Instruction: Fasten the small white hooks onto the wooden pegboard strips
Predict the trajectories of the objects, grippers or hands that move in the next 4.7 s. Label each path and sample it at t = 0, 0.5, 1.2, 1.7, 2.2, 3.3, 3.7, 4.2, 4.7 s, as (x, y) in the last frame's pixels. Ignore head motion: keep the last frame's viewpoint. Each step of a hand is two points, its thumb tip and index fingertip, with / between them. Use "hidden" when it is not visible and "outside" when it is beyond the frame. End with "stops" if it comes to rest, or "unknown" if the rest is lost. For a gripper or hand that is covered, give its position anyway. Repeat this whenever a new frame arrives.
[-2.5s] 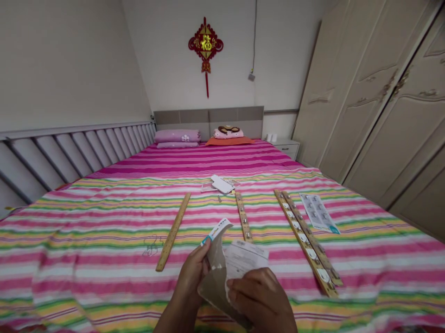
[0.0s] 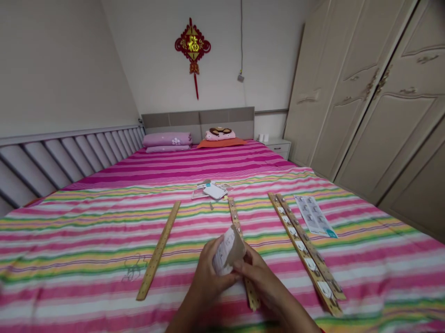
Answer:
blister pack of clear hooks: (228, 252) (235, 287) (238, 286) outside outside outside outside outside outside
left hand: (238, 271)/(225, 235) (235, 290)/(237, 261) (216, 269)/(218, 285) (223, 290)/(220, 304) (226, 292)/(220, 306) (231, 279)/(221, 297) (231, 282)/(215, 302) (215, 283)/(217, 291) (237, 323)/(237, 327)
right hand: (235, 261)/(228, 240) (226, 278)/(231, 244) (227, 302)/(235, 248) (229, 295)/(236, 299) (232, 304)/(229, 319) (228, 298)/(244, 316) (227, 307)/(236, 329) (237, 290)/(247, 310) (227, 298)/(239, 316)

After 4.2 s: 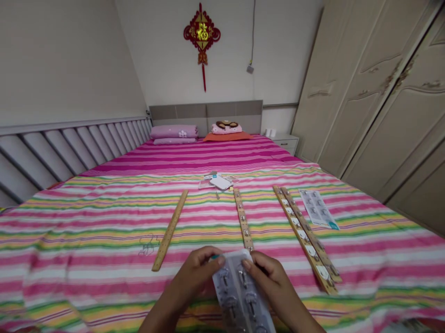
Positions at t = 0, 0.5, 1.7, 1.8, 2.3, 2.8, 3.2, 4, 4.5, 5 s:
blister pack of clear hooks: (240, 296) (243, 312) (243, 296) (242, 297) (235, 291) (229, 289) (229, 267) (221, 249) (224, 241) (217, 243)
left hand: (225, 253)/(225, 262) (243, 286)/(242, 290) (226, 253)/(222, 270) (229, 258)/(222, 274) (223, 265)/(221, 270) (215, 252)/(213, 258) (203, 241)/(206, 243) (223, 244)/(218, 222) (220, 247)/(225, 230) (215, 232)/(224, 227)
right hand: (244, 261)/(251, 278) (234, 267)/(244, 282) (235, 261)/(235, 263) (233, 267)/(235, 266) (228, 266)/(236, 271) (224, 255)/(232, 263) (232, 243)/(233, 246) (228, 241)/(229, 249) (224, 241)/(228, 252) (227, 235)/(225, 241)

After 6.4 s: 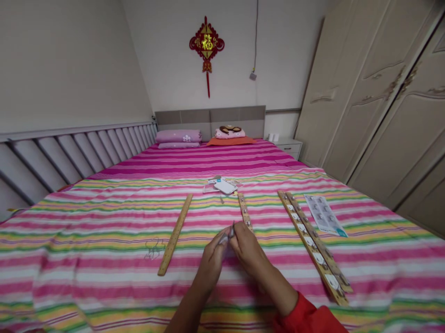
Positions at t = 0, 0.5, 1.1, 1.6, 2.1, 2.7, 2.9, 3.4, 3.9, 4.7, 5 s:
blister pack of clear hooks: (227, 237) (225, 243) (226, 265) (219, 263) (223, 266) (223, 253) (225, 250) (223, 251) stops
left hand: (227, 239)/(232, 226) (221, 237)/(228, 226) (229, 237)/(232, 234) (224, 235)/(219, 235) (228, 238)/(221, 223) (224, 243)/(212, 216) (222, 247)/(216, 219) (218, 249)/(214, 224) (215, 245)/(215, 229) (216, 236)/(220, 232) (210, 238)/(211, 227)
right hand: (232, 236)/(231, 237) (242, 227)/(244, 233) (233, 233)/(226, 220) (235, 233)/(237, 235) (234, 241)/(234, 247) (233, 249)/(223, 239) (231, 251)/(220, 240) (228, 255)/(216, 251) (225, 255)/(221, 237) (227, 240)/(221, 245) (229, 239)/(222, 246)

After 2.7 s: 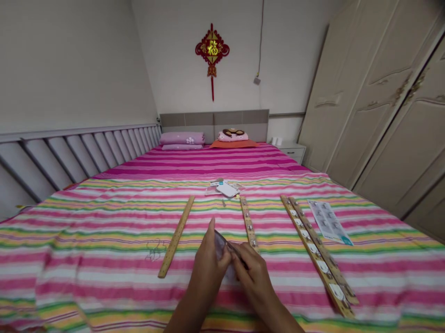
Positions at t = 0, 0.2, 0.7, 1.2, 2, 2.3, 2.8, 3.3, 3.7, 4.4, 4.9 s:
blister pack of clear hooks: (225, 257) (226, 255) (224, 255) (219, 254) (221, 256) (220, 255) (229, 255) (226, 257) (225, 260) (224, 228) (205, 223)
clear adhesive hook: hidden hidden hidden hidden hidden hidden hidden hidden (209, 251) (192, 242) (202, 238)
left hand: (225, 247)/(214, 219) (223, 251)/(218, 222) (219, 253)/(216, 227) (216, 249)/(216, 232) (217, 240)/(222, 235) (211, 241)/(213, 230) (212, 244)/(217, 237) (220, 246)/(224, 239) (218, 245)/(218, 248) (193, 242)/(192, 236) (204, 238)/(202, 227)
right hand: (235, 253)/(225, 243) (232, 256)/(222, 244) (229, 260)/(218, 255) (226, 260)/(223, 241) (228, 244)/(222, 249) (230, 244)/(224, 250) (237, 238)/(231, 243) (232, 246)/(224, 245) (225, 256)/(225, 242) (226, 231)/(229, 214) (210, 240)/(213, 227)

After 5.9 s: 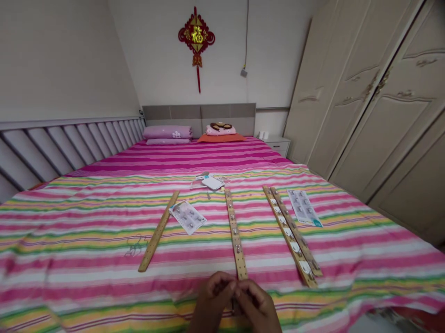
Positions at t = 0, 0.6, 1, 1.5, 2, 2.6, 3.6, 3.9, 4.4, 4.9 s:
clear adhesive hook: (234, 298) (233, 304) (232, 303) (234, 304) (235, 303) (237, 299) (244, 294) (245, 294) (243, 300) (237, 292)
left hand: (234, 279)/(233, 284) (235, 275)/(231, 292) (235, 274)/(230, 287) (236, 276)/(236, 286) (237, 275)/(238, 283) (232, 269)/(237, 278) (235, 272)/(233, 280) (236, 273)/(235, 282) (234, 284)/(230, 289) (236, 272)/(234, 284)
right hand: (236, 286)/(234, 295) (235, 299)/(232, 306) (233, 298)/(231, 307) (235, 293)/(235, 301) (237, 293)/(237, 299) (240, 292)/(240, 297) (245, 284)/(243, 291) (245, 283)/(243, 291) (243, 288)/(243, 294) (241, 281)/(240, 282)

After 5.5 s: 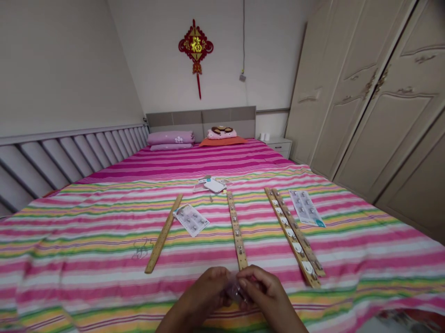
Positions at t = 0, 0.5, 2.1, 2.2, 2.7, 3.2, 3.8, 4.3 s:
clear adhesive hook: (238, 291) (234, 301) (259, 246) (260, 249) (250, 267) (246, 270) stops
left hand: (242, 273)/(240, 288) (237, 279)/(230, 294) (210, 185)/(208, 184) (211, 194)/(211, 194) (236, 267)/(235, 269) (237, 269)/(237, 270) (237, 273)/(244, 262) (235, 273)/(244, 261)
right hand: (239, 279)/(238, 282) (239, 289)/(239, 297) (266, 239)/(268, 247) (266, 242)/(268, 248) (253, 260)/(256, 263) (248, 259)/(250, 265) stops

